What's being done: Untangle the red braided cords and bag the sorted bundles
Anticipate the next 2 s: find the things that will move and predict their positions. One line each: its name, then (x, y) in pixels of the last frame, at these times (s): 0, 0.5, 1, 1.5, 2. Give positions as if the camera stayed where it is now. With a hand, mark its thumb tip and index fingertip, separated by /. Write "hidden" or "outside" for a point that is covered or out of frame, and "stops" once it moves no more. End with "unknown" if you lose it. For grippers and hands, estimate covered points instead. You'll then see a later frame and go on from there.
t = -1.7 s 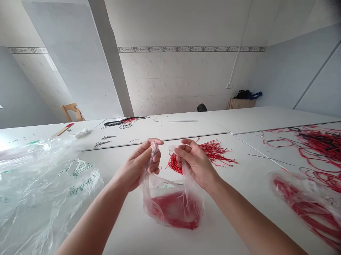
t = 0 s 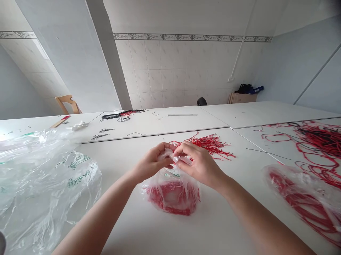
clear plastic bag: (173, 187) (165, 177) (155, 181) (164, 182) (161, 184)
small bundle of red cords: (173, 198) (167, 187) (156, 189) (162, 188) (163, 191)
left hand: (175, 159)/(177, 152) (156, 150)/(158, 146) (156, 156)/(160, 153) (148, 153)/(151, 150) (147, 153)/(149, 152)
right hand: (179, 160)/(177, 160) (186, 182)/(198, 186) (150, 189)/(153, 162) (150, 194)/(153, 172) (163, 183)/(163, 179)

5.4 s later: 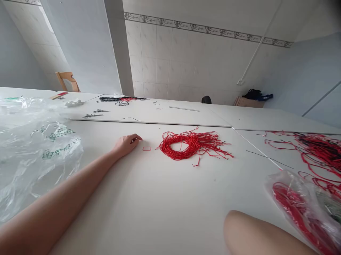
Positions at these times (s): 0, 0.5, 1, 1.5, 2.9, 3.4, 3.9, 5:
thin red braided cord: hidden hidden hidden hidden (136, 130) (79, 150) (124, 166) (136, 167)
left hand: (137, 140)/(141, 141) (137, 139)/(140, 140) (137, 139)/(140, 140) (137, 138)/(141, 140) (94, 77)/(100, 80) (79, 68)/(90, 89) (141, 134)/(150, 132) (149, 135)/(153, 144)

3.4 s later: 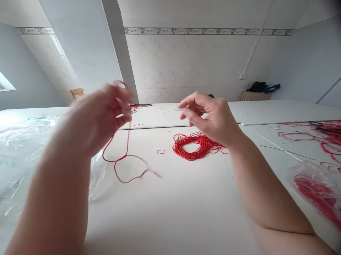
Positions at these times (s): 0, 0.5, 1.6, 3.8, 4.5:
thin red braided cord: (121, 154) (151, 166) (162, 166) (128, 147) (129, 147)
left hand: (118, 89)/(125, 104) (163, 137)/(169, 135) (169, 138)/(173, 146) (115, 88)/(117, 86) (119, 90)/(118, 87)
right hand: (186, 111)/(181, 111) (170, 135)/(163, 125) (177, 137)/(178, 140) (199, 138)/(200, 137) (177, 148)/(180, 148)

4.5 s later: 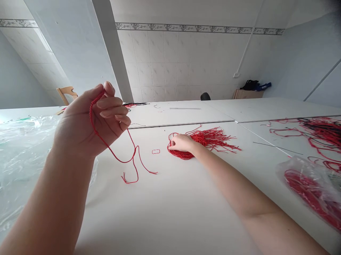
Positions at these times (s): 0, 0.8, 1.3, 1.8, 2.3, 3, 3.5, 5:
thin red braided cord: (118, 150) (119, 150) (117, 151) (117, 150) (118, 150) (131, 157) (146, 159) (144, 158)
thick red braided cord: hidden hidden hidden hidden (189, 132) (168, 123) (160, 151) (156, 148)
left hand: (105, 89)/(102, 86) (106, 89)/(103, 86) (107, 90)/(102, 86) (106, 88)/(104, 86) (105, 89)/(105, 87) (139, 106)/(140, 110) (156, 119)/(159, 117) (145, 118)/(149, 115)
right hand: (172, 148)/(175, 148) (179, 148)/(182, 149) (191, 131)/(194, 133) (172, 146)/(176, 148) (183, 123)/(188, 128) (172, 115)/(177, 120) (161, 117)/(163, 124) (155, 139)/(172, 142)

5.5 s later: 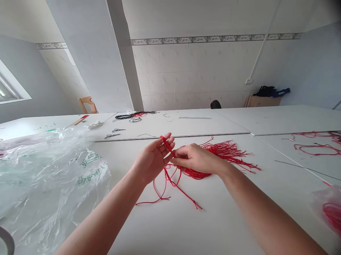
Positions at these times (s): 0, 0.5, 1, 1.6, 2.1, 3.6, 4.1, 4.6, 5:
thin red braided cord: (160, 181) (161, 181) (160, 180) (161, 184) (163, 179) (176, 141) (187, 146) (183, 149) (183, 148)
thick red braided cord: (173, 170) (174, 170) (173, 169) (167, 175) (172, 171) (185, 130) (194, 135) stops
left hand: (165, 140)/(169, 134) (163, 141)/(165, 135) (159, 139)/(160, 134) (168, 141)/(171, 142) (168, 141)/(176, 138) (167, 139)/(175, 149) (181, 169)/(188, 155) (178, 163)/(174, 167) (180, 166)/(178, 167)
right hand: (169, 163)/(187, 166) (177, 170)/(179, 169) (176, 168)/(180, 171) (174, 160)/(176, 162) (174, 149)/(180, 158) (200, 120)/(200, 130) (205, 116)/(201, 126) (205, 114)/(200, 121) (208, 113)/(204, 118)

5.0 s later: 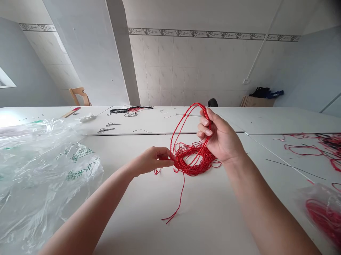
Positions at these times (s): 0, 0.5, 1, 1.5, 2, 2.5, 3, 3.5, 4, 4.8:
thin red braided cord: (178, 145) (174, 141) (173, 141) (186, 143) (189, 144) (177, 147) (175, 146) (184, 146) (162, 170) (131, 166)
thick red braided cord: (190, 131) (185, 130) (186, 130) (196, 139) (201, 144) (199, 148) (196, 149) (202, 150) (172, 167) (124, 162)
left hand: (175, 163)/(173, 164) (170, 149)/(172, 144) (164, 146)/(176, 139) (173, 154)/(177, 145) (171, 162)/(176, 156) (187, 177)/(190, 178) (179, 160)/(172, 164) (160, 169)/(162, 162) (166, 134)/(181, 142) (117, 113)/(115, 114)
right hand: (206, 109)/(202, 114) (205, 110)/(199, 122) (209, 108)/(202, 118) (220, 104)/(214, 118) (221, 105)/(213, 116) (213, 111)/(205, 124) (210, 114)/(203, 127) (212, 109)/(205, 122) (173, 133)/(171, 141) (186, 156)/(185, 157)

